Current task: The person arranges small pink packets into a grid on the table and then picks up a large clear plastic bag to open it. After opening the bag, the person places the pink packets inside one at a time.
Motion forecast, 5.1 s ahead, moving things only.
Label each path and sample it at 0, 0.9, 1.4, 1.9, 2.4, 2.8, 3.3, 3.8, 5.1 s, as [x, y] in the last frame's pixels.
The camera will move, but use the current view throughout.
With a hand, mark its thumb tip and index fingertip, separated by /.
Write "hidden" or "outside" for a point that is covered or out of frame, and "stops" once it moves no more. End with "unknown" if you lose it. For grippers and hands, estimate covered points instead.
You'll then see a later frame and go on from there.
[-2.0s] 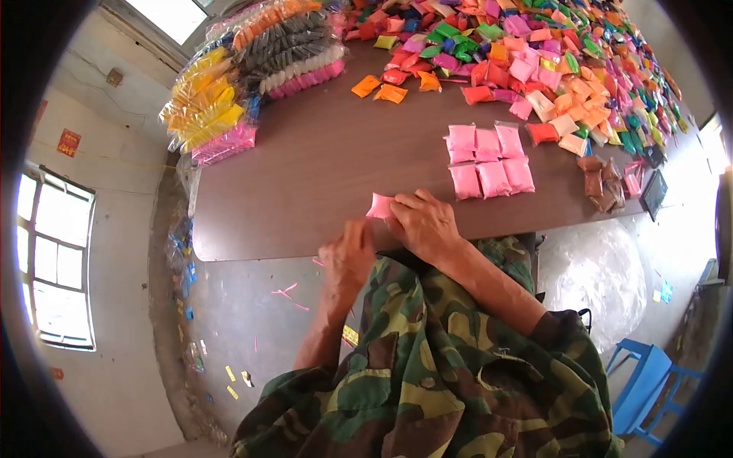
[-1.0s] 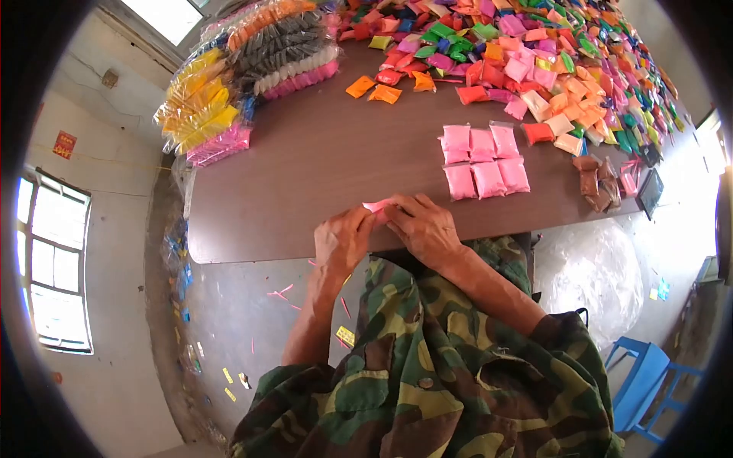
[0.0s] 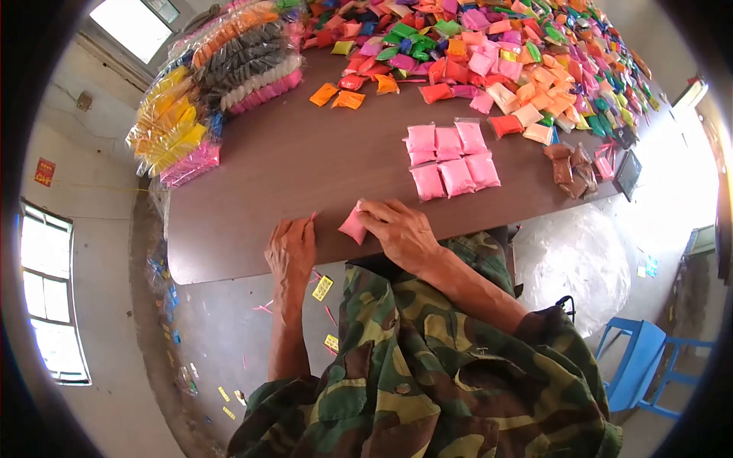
small pink packet: [355, 224] [400, 190] [429, 177] stops
thin pink plastic knife: [313, 216] [309, 236] stops
left hand: [308, 224]/[305, 222] [392, 194]/[388, 201] [427, 176]/[419, 188] [425, 178]/[417, 189] [382, 174]/[381, 191] [385, 195]/[385, 213] [449, 259]/[441, 256] [460, 258]/[445, 259] [457, 255]/[445, 252]
right hand: [376, 226]/[364, 215] [449, 188]/[444, 173] [484, 176]/[491, 161] [485, 175]/[492, 161] [521, 168]/[522, 159] [618, 182]/[613, 176] [611, 254]/[605, 249] [583, 283]/[588, 286] [585, 281]/[582, 284]

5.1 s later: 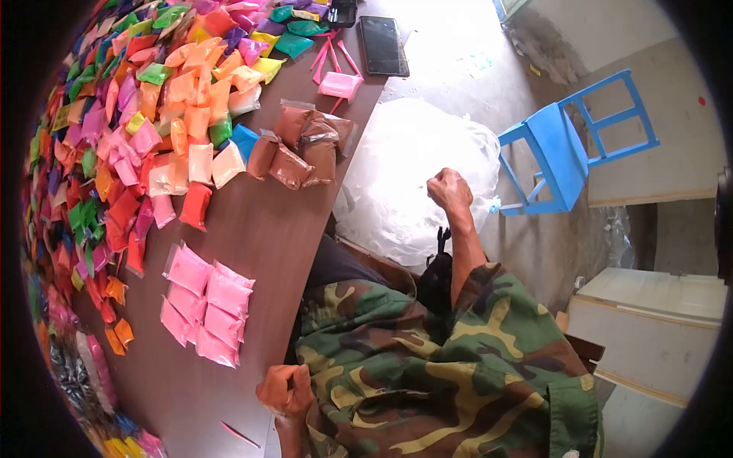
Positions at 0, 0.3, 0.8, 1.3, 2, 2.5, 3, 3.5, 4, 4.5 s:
large clear plastic bag: hidden [437, 187] [438, 244] [371, 266] [312, 275] [343, 251] [341, 256] [338, 255] [336, 253] [326, 257]
left hand: [304, 365]/[296, 371] [304, 366]/[296, 372] [308, 367]/[299, 373] [336, 362]/[299, 323] [248, 339]/[269, 328] [261, 328]/[287, 315] [264, 326]/[286, 315] [261, 333]/[287, 324] [260, 337]/[285, 327] [265, 340]/[287, 325]
right hand: [436, 182]/[436, 182] [435, 186]/[432, 187] [468, 216]/[459, 216] [463, 294]/[437, 279] [391, 230]/[393, 195] [412, 233]/[394, 217] [419, 229]/[398, 218] [378, 266]/[377, 248] [389, 247]/[373, 234] [409, 217]/[385, 223]

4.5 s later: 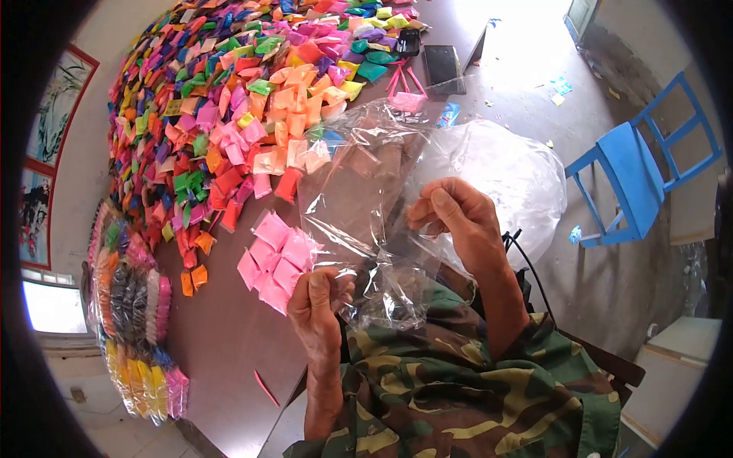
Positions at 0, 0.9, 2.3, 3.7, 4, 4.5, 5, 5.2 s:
large clear plastic bag: [372, 215] [384, 214] [407, 225] [352, 259] [365, 243] [357, 242] [331, 238] [315, 236]
left hand: [313, 275]/[336, 273] [312, 273]/[312, 264] [378, 291]/[378, 270] [370, 312]/[360, 293] [339, 312]/[337, 312] [306, 332]/[301, 336] [299, 331]/[293, 315] [295, 326]/[290, 319]
right hand: [438, 190]/[422, 196] [472, 176]/[434, 182] [491, 159]/[465, 183] [409, 223]/[393, 217] [416, 210]/[407, 208] [428, 197]/[416, 187] [420, 191]/[407, 182] [394, 197]/[383, 194]

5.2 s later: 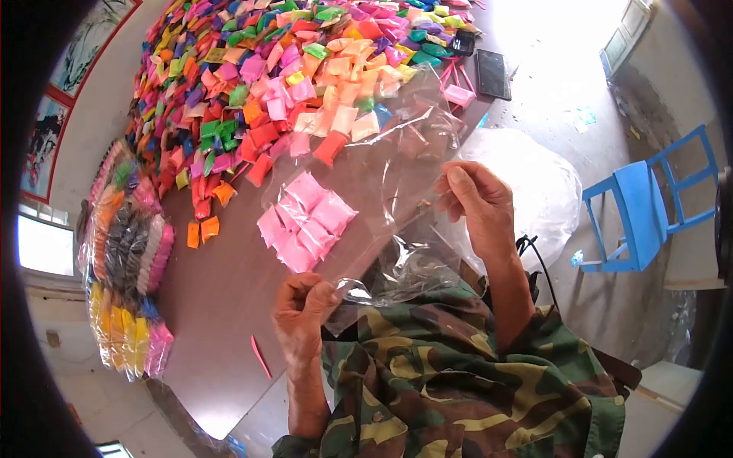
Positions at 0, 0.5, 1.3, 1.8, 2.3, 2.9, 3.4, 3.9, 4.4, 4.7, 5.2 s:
thin pink plastic knife: [261, 356] [261, 356] [261, 356] [261, 356] [261, 356] [249, 359] [239, 363] [245, 338] [266, 322] [266, 322] [258, 316]
large clear plastic bag: [366, 195] [289, 223] [244, 328] [246, 332] [251, 322] [253, 325] [258, 324] [255, 319] stops
left hand: [323, 287]/[317, 280] [247, 308]/[255, 304] [215, 371]/[222, 363] [227, 376]/[235, 368] [255, 382]/[255, 379] [253, 377]/[249, 370] [244, 377]/[242, 374] [246, 359]/[242, 350] [268, 337]/[266, 339] [269, 338]/[268, 339] [263, 334]/[263, 335]
right hand: [453, 171]/[440, 168] [363, 190]/[355, 185] [305, 185]/[291, 146] [279, 320]/[236, 298] [303, 369]/[288, 349] [287, 337]/[262, 317] [292, 337]/[262, 303] stops

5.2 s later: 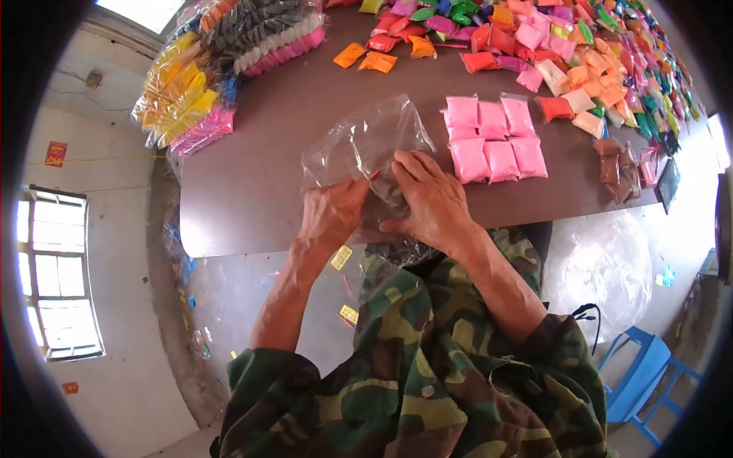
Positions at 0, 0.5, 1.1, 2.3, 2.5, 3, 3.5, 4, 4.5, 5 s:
thin pink plastic knife: [372, 176] [375, 183] [365, 192] [378, 159] [367, 151] [282, 180] [270, 162] [311, 207] [332, 214] [296, 182]
large clear plastic bag: [369, 172] [367, 171] [368, 173] [368, 171] [370, 173] [363, 177] [337, 157] [330, 154] [325, 185] [310, 181]
left hand: [362, 198]/[362, 198] [361, 199]/[362, 201] [358, 212]/[361, 209] [369, 172]/[374, 164] [365, 172]/[372, 160] [289, 193]/[290, 193] [284, 174]/[284, 180] [319, 223]/[316, 216] [339, 221]/[335, 218] [302, 189]/[299, 189]
right hand: [393, 222]/[398, 166] [393, 223]/[398, 168] [394, 221]/[398, 167] [391, 224]/[398, 162] [391, 226]/[399, 164] [389, 215]/[391, 179] [375, 230]/[373, 196] [354, 204]/[349, 180] [369, 202]/[371, 194] [368, 222]/[379, 207]

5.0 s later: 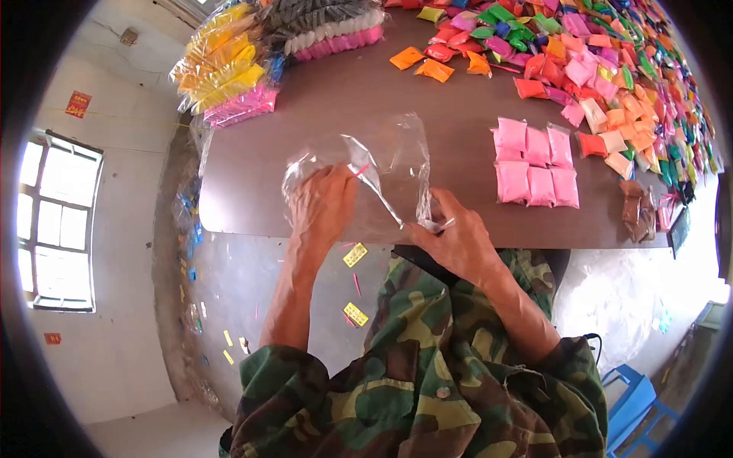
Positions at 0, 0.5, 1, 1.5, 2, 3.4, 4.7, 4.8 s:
thin pink plastic knife: [360, 172] [373, 191] [351, 185] [364, 189] hidden [389, 173] hidden hidden
large clear plastic bag: [361, 174] [373, 179] [364, 181] [368, 180] [368, 185] [381, 180] stops
left hand: [349, 181]/[346, 180] [370, 202]/[365, 204] [352, 202]/[349, 197] [362, 201]/[357, 206] [366, 207]/[357, 213] [392, 184]/[388, 187] [401, 186]/[399, 188] [406, 190]/[404, 190]
right hand: [414, 223]/[425, 211] [389, 259]/[390, 244] [396, 233]/[392, 212] [397, 236]/[395, 215] [393, 233]/[391, 213] [411, 220]/[417, 193] [428, 227]/[408, 210] [429, 227]/[409, 212]

